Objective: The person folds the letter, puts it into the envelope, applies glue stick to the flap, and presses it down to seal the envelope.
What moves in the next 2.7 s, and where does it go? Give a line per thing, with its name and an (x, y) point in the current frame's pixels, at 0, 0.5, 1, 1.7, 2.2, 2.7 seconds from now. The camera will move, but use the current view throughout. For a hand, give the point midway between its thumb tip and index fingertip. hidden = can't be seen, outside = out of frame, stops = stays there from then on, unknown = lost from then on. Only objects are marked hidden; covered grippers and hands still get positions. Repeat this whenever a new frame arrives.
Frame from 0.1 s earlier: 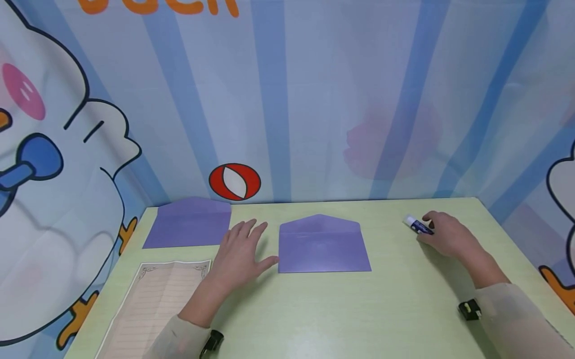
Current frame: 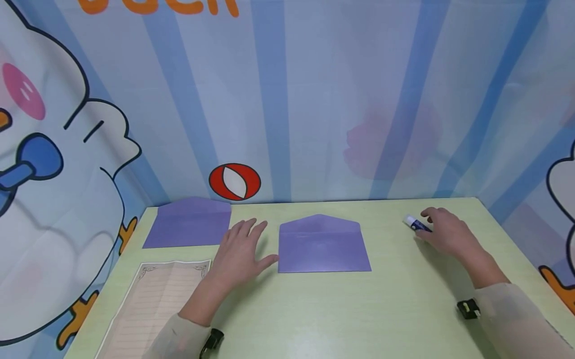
left hand: (272, 235) (281, 223) (288, 216) (286, 221) (285, 224) (285, 232)
right hand: (407, 219) (376, 212) (347, 218) (343, 220) (345, 223) (345, 230)

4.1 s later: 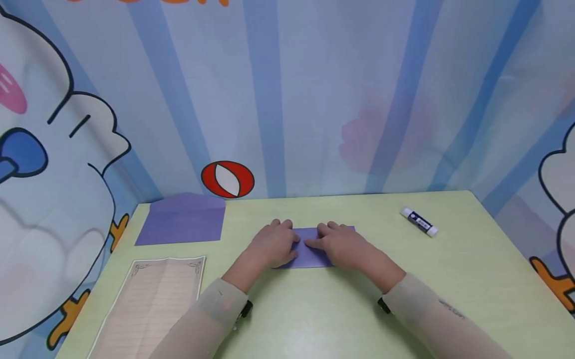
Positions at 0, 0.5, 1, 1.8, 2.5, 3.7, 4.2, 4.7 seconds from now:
purple envelope: (314, 247) (315, 247) (317, 247) (318, 247) (314, 232) (313, 215) stops
left hand: (297, 242) (295, 244) (303, 245) (296, 248) (285, 241) (283, 222) (270, 219) (216, 233)
right hand: (312, 240) (330, 237) (338, 236) (334, 245) (342, 239) (338, 219) (342, 219) (351, 221)

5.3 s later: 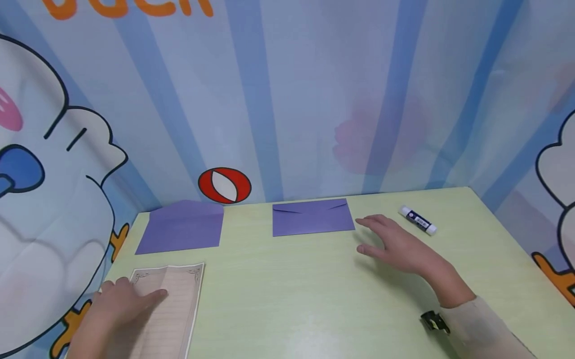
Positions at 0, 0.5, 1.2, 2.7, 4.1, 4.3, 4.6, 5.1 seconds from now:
beige lined letter paper: (156, 315) (155, 314) (167, 298) (306, 233) (306, 233) (309, 240) (309, 243) (310, 264)
right hand: (351, 230) (352, 231) (347, 227) (333, 212) (335, 203) (335, 202) (334, 206) (324, 217)

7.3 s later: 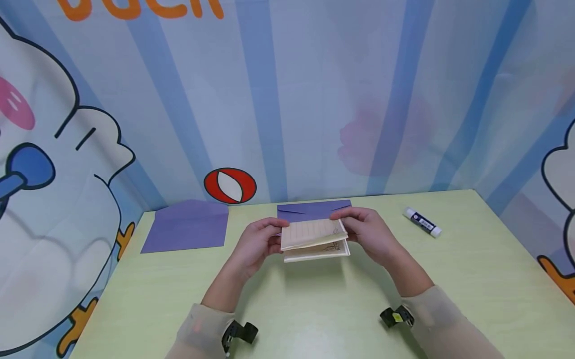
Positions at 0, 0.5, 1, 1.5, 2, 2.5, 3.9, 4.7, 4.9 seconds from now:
beige lined letter paper: (314, 238) (313, 235) (309, 230) (308, 232) (314, 240) (314, 247) (315, 247) (309, 228) (302, 211)
left hand: (284, 223) (286, 218) (287, 220) (288, 222) (302, 231) (309, 234) (309, 232) (282, 215) (276, 211)
right hand: (331, 215) (329, 214) (332, 212) (331, 217) (320, 225) (309, 231) (310, 231) (336, 207) (337, 201)

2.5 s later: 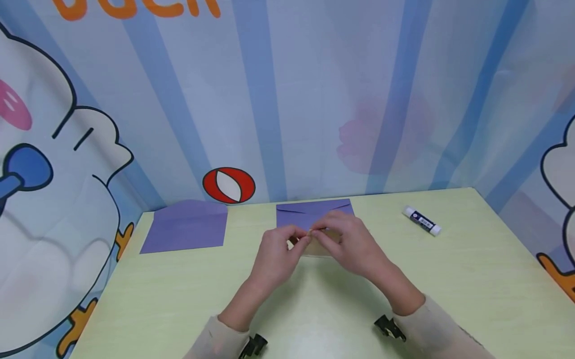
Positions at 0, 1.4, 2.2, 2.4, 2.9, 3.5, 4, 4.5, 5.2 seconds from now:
beige lined letter paper: (314, 246) (315, 247) (309, 227) (302, 210) (310, 208) (320, 208) (335, 209) (349, 219) (351, 224)
left hand: (309, 233) (308, 231) (281, 215) (275, 210) (288, 220) (288, 218) (249, 211) (200, 214) (184, 234)
right hand: (308, 231) (310, 231) (336, 206) (336, 200) (321, 213) (331, 207) (346, 204) (357, 209) (358, 214)

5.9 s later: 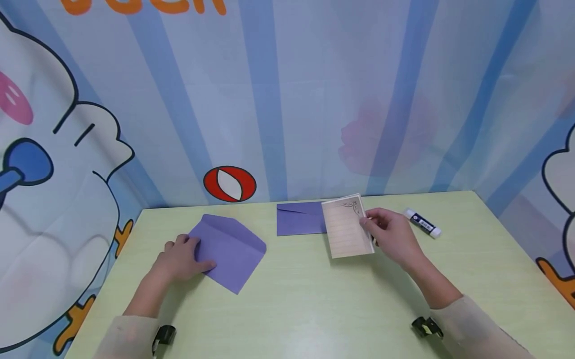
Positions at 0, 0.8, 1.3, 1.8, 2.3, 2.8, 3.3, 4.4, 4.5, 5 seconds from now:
purple envelope: (225, 253) (235, 265) (231, 254) (238, 245) (258, 239) (278, 237) (286, 241) (296, 235) (295, 235) (299, 240)
beige lined letter paper: (347, 226) (346, 229) (345, 229) (333, 227) (311, 225) (315, 222) (315, 230) (317, 225) (318, 225) (318, 232)
left hand: (211, 246) (212, 252) (208, 238) (214, 218) (232, 215) (254, 211) (262, 211) (272, 208) stops
right hand: (355, 216) (355, 218) (354, 219) (343, 219) (326, 221) (327, 219) (327, 225) (324, 224) (323, 222) (319, 227)

